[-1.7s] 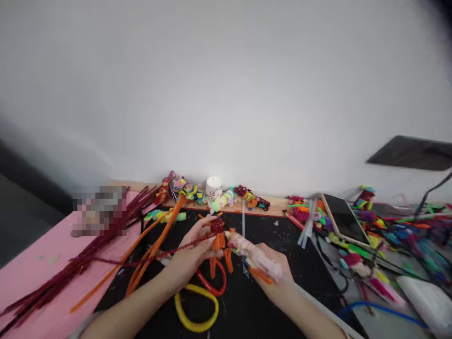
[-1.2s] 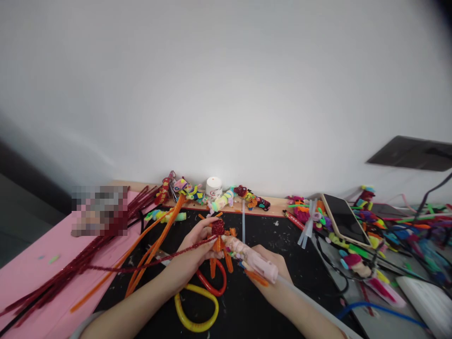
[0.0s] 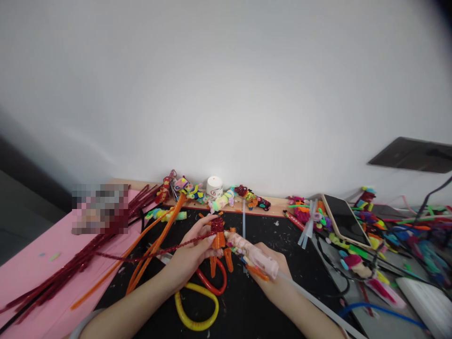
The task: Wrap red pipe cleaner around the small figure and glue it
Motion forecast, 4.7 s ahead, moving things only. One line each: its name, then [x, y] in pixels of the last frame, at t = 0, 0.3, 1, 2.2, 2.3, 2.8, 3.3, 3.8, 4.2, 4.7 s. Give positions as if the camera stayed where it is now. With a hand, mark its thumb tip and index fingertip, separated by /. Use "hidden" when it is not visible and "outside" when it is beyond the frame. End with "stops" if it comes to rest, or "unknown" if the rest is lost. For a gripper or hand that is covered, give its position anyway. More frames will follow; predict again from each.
small orange and red pipe cleaner figure: [218, 233] [217, 230] [215, 231] [225, 240] [226, 241] [228, 250] [230, 253] [232, 256] [233, 261] [235, 255]
long sparkly red pipe cleaner: [145, 257] [145, 259] [177, 302] [286, 304] [282, 300] [288, 307] [296, 306] stops
pale pink hot glue gun: [253, 255] [254, 248] [256, 234] [262, 240] stops
left hand: [217, 234]/[217, 214] [215, 231]/[215, 214] [216, 235]/[215, 218] [223, 245]/[219, 227] [224, 246]/[220, 227] [226, 250]/[227, 236] [227, 254]/[226, 250] [228, 255]/[227, 249] [229, 256]/[222, 259] [229, 254]/[230, 252]

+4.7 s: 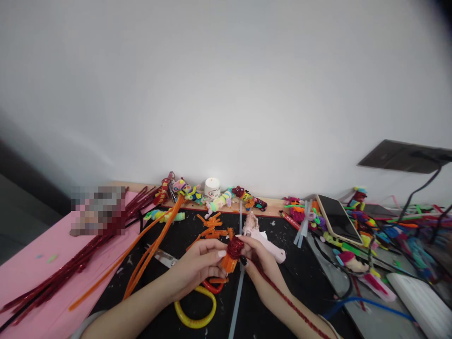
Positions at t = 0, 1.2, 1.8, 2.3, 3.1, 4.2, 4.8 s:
small orange and red pipe cleaner figure: [232, 253] [231, 252] [230, 250] [230, 250] [231, 251] [227, 251] [217, 232]
long sparkly red pipe cleaner: [288, 301] [286, 304] [277, 302] [275, 306] [277, 308] [268, 312] [249, 302]
left hand: [227, 252]/[228, 251] [235, 272]/[232, 258] [234, 265]/[223, 259] [235, 265]/[222, 259] [233, 260]/[229, 260] [229, 262]/[230, 255] [219, 240]/[220, 233]
right hand: [246, 259]/[239, 239] [245, 261]/[236, 241] [243, 260]/[245, 265] [241, 263]/[244, 272] [243, 265]/[245, 272] [241, 275]/[239, 284] [260, 249]/[252, 231]

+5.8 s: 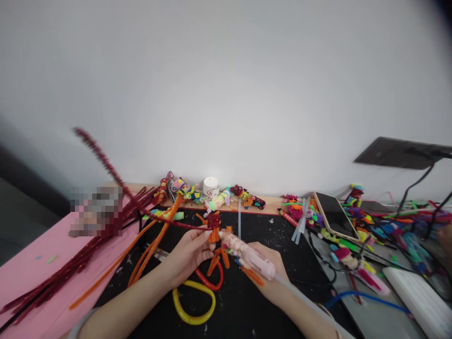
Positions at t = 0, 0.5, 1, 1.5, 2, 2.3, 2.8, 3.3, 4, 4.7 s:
small orange and red pipe cleaner figure: [214, 227] [215, 229] [215, 229] [215, 227] [215, 228] [214, 227] [214, 226] [213, 225] [213, 226] [225, 243]
long sparkly red pipe cleaner: [131, 196] [115, 208] [114, 210] [120, 204] [121, 203] [127, 200] [125, 202] [127, 202] [157, 198] [305, 278]
pale pink hot glue gun: [249, 255] [245, 253] [246, 253] [247, 251] [246, 252] [248, 251] [247, 249] [253, 244] [251, 230] [257, 235]
left hand: [213, 232]/[212, 233] [215, 235]/[216, 235] [215, 234]/[215, 236] [215, 233]/[215, 236] [215, 234]/[216, 237] [213, 232]/[213, 235] [213, 232]/[212, 234] [213, 231]/[217, 231] [213, 231]/[215, 236] [227, 249]/[228, 251]
right hand: [239, 262]/[241, 258] [237, 261]/[242, 262] [237, 260]/[244, 263] [238, 258]/[244, 262] [238, 259]/[247, 264] [239, 258]/[248, 263] [238, 256]/[248, 263] [246, 249]/[250, 253] [261, 244]/[258, 223] [250, 254]/[250, 263]

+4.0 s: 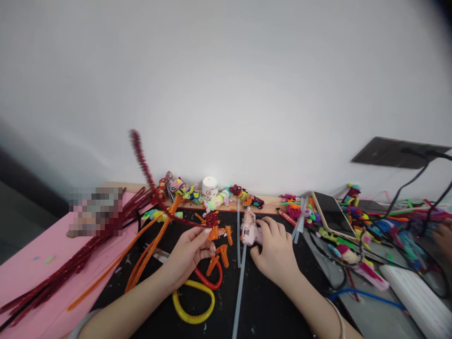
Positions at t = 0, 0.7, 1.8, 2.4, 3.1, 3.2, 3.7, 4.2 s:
small orange and red pipe cleaner figure: [213, 225] [225, 242] [227, 250] [227, 245] [228, 247] [227, 247] [226, 249] [225, 249]
long sparkly red pipe cleaner: [157, 198] [304, 276] [306, 283] [304, 281] [305, 277] [304, 273] [303, 272] [301, 279]
left hand: [213, 230]/[214, 235] [227, 248]/[227, 250] [224, 252]/[230, 258] [222, 246]/[227, 230] [223, 249]/[228, 232] [222, 251]/[227, 231] [229, 256]/[228, 235] [226, 255]/[228, 239]
right hand: [260, 243]/[257, 223] [249, 253]/[249, 262] [246, 250]/[243, 256] [245, 252]/[242, 261] [244, 250]/[240, 255] [244, 249]/[239, 254] [241, 251]/[238, 260] [241, 254]/[239, 264]

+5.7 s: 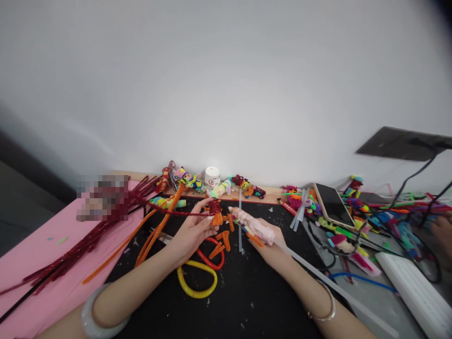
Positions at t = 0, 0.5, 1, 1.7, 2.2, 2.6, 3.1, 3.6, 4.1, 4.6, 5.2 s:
small orange and red pipe cleaner figure: [215, 212] [218, 214] [217, 214] [217, 212] [216, 212] [217, 212] [221, 221] [227, 229] [227, 231] [229, 236] [230, 237]
long sparkly red pipe cleaner: [155, 207] [128, 241] [132, 242] [119, 232] [116, 226] [123, 237] [228, 289] [303, 272] [298, 259] [281, 234] [301, 257]
pale pink hot glue gun: hidden [249, 234] [248, 233] hidden hidden [252, 216] [256, 222] stops
left hand: [214, 216]/[211, 197] [218, 220]/[217, 201] [219, 220]/[217, 201] [215, 218]/[213, 199] [214, 217]/[213, 198] [215, 218]/[214, 200] [221, 226]/[222, 211] [223, 234]/[228, 218] [225, 232]/[227, 212] [226, 238]/[231, 219] [226, 238]/[232, 221]

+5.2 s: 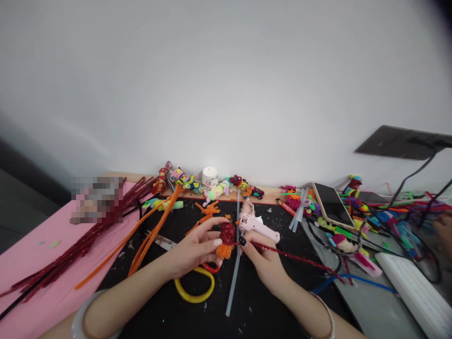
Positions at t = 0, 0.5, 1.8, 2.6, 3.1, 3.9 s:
long sparkly red pipe cleaner: [300, 260] [301, 269] [301, 286] stops
left hand: [223, 241]/[229, 222] [223, 238]/[229, 220] [232, 250]/[229, 226] stops

